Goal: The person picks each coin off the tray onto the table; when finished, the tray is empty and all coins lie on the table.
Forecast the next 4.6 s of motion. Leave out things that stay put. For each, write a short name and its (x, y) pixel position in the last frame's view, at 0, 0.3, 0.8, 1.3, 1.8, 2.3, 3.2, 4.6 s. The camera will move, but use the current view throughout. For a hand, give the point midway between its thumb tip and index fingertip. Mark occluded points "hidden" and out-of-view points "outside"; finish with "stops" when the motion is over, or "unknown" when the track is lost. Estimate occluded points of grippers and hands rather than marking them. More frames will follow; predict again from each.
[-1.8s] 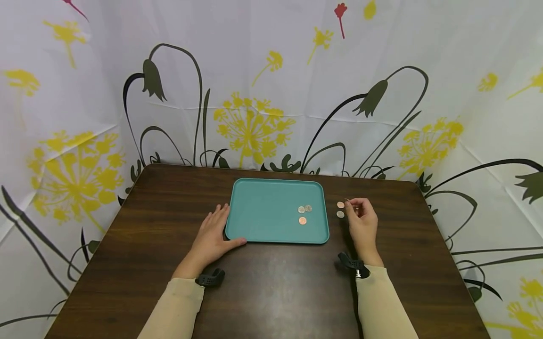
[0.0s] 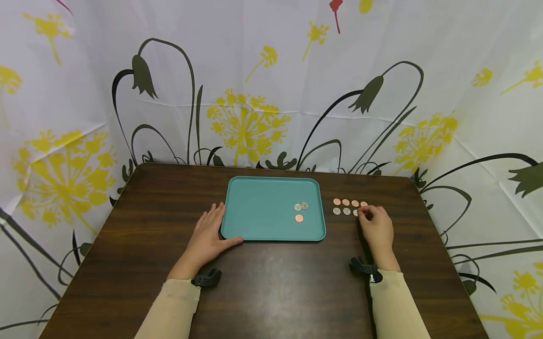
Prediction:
silver coin: (305, 205) (305, 205) (305, 205) (305, 205) (304, 212) (306, 217) (312, 216) (368, 207)
right hand: (348, 211) (348, 211) (350, 209) (303, 209) (296, 214) (295, 216) (303, 213) (359, 206)

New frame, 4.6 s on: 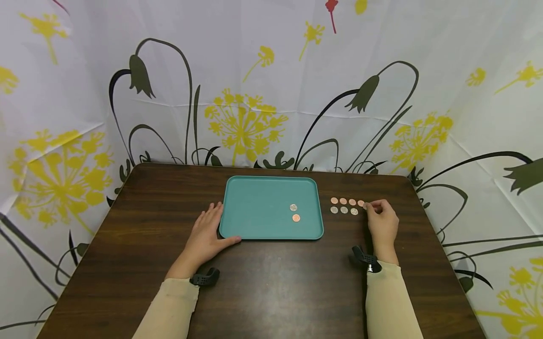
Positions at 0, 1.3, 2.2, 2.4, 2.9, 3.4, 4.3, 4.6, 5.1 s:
silver coin: (294, 207) (294, 207) (294, 207) (293, 207) (299, 219) (304, 217) (335, 216) stops
right hand: (356, 204) (354, 203) (286, 215) (285, 215) (288, 218) (294, 216) (322, 213) stops

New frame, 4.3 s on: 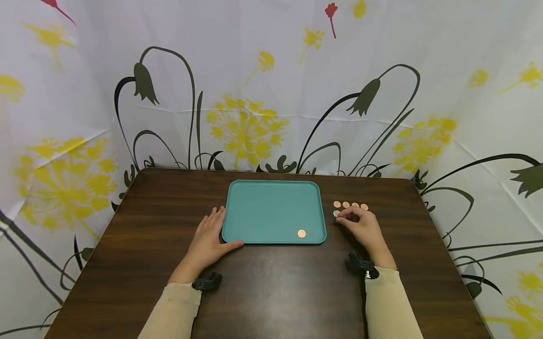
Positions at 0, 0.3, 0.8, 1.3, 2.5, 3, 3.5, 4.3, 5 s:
copper coin: (301, 234) (301, 234) (301, 234) (301, 234) (303, 234) (311, 225) (343, 207) (348, 222) hidden
right hand: (324, 217) (323, 221) (325, 220) (334, 207) (289, 234) (297, 223) (327, 209) (335, 220) unknown

